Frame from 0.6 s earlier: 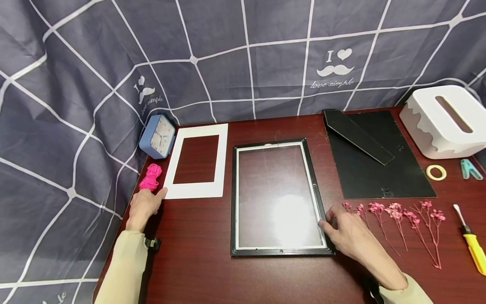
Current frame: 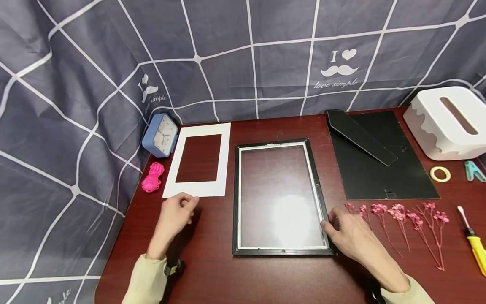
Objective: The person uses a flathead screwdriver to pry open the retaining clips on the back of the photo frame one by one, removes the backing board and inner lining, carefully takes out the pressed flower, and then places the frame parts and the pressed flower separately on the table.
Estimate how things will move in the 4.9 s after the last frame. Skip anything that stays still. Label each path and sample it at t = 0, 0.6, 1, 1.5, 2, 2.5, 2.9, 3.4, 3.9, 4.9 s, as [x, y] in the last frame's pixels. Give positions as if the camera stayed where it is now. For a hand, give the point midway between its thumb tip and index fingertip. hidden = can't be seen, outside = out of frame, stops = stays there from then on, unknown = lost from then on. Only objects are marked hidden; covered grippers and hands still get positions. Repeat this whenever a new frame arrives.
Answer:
black rectangular photo frame: [280, 196] [280, 196] [280, 196] [279, 196] [280, 200] [280, 203] [281, 202] [280, 203] stops
clear plastic sheet: [279, 196] [279, 196] [279, 196] [278, 196] [279, 200] [280, 203] [280, 202] [280, 202] [280, 202] [312, 202]
left hand: [198, 202] [236, 224] [241, 228] stops
right hand: [328, 223] [329, 223] [327, 223] [327, 225] [328, 227] [329, 229] [335, 237] [327, 243] [325, 240] [373, 235]

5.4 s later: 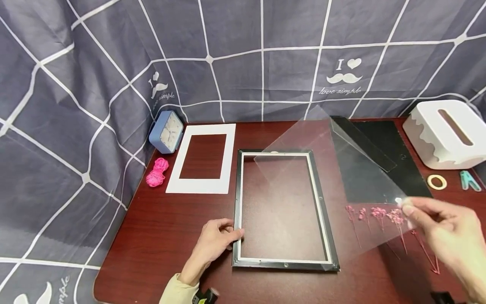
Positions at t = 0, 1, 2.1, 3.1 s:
black rectangular photo frame: [281, 208] [279, 232] stops
clear plastic sheet: [333, 182] [297, 132] [281, 141] [281, 145]
left hand: [244, 229] [233, 263] stops
right hand: [401, 204] [337, 111] [315, 116] [313, 119]

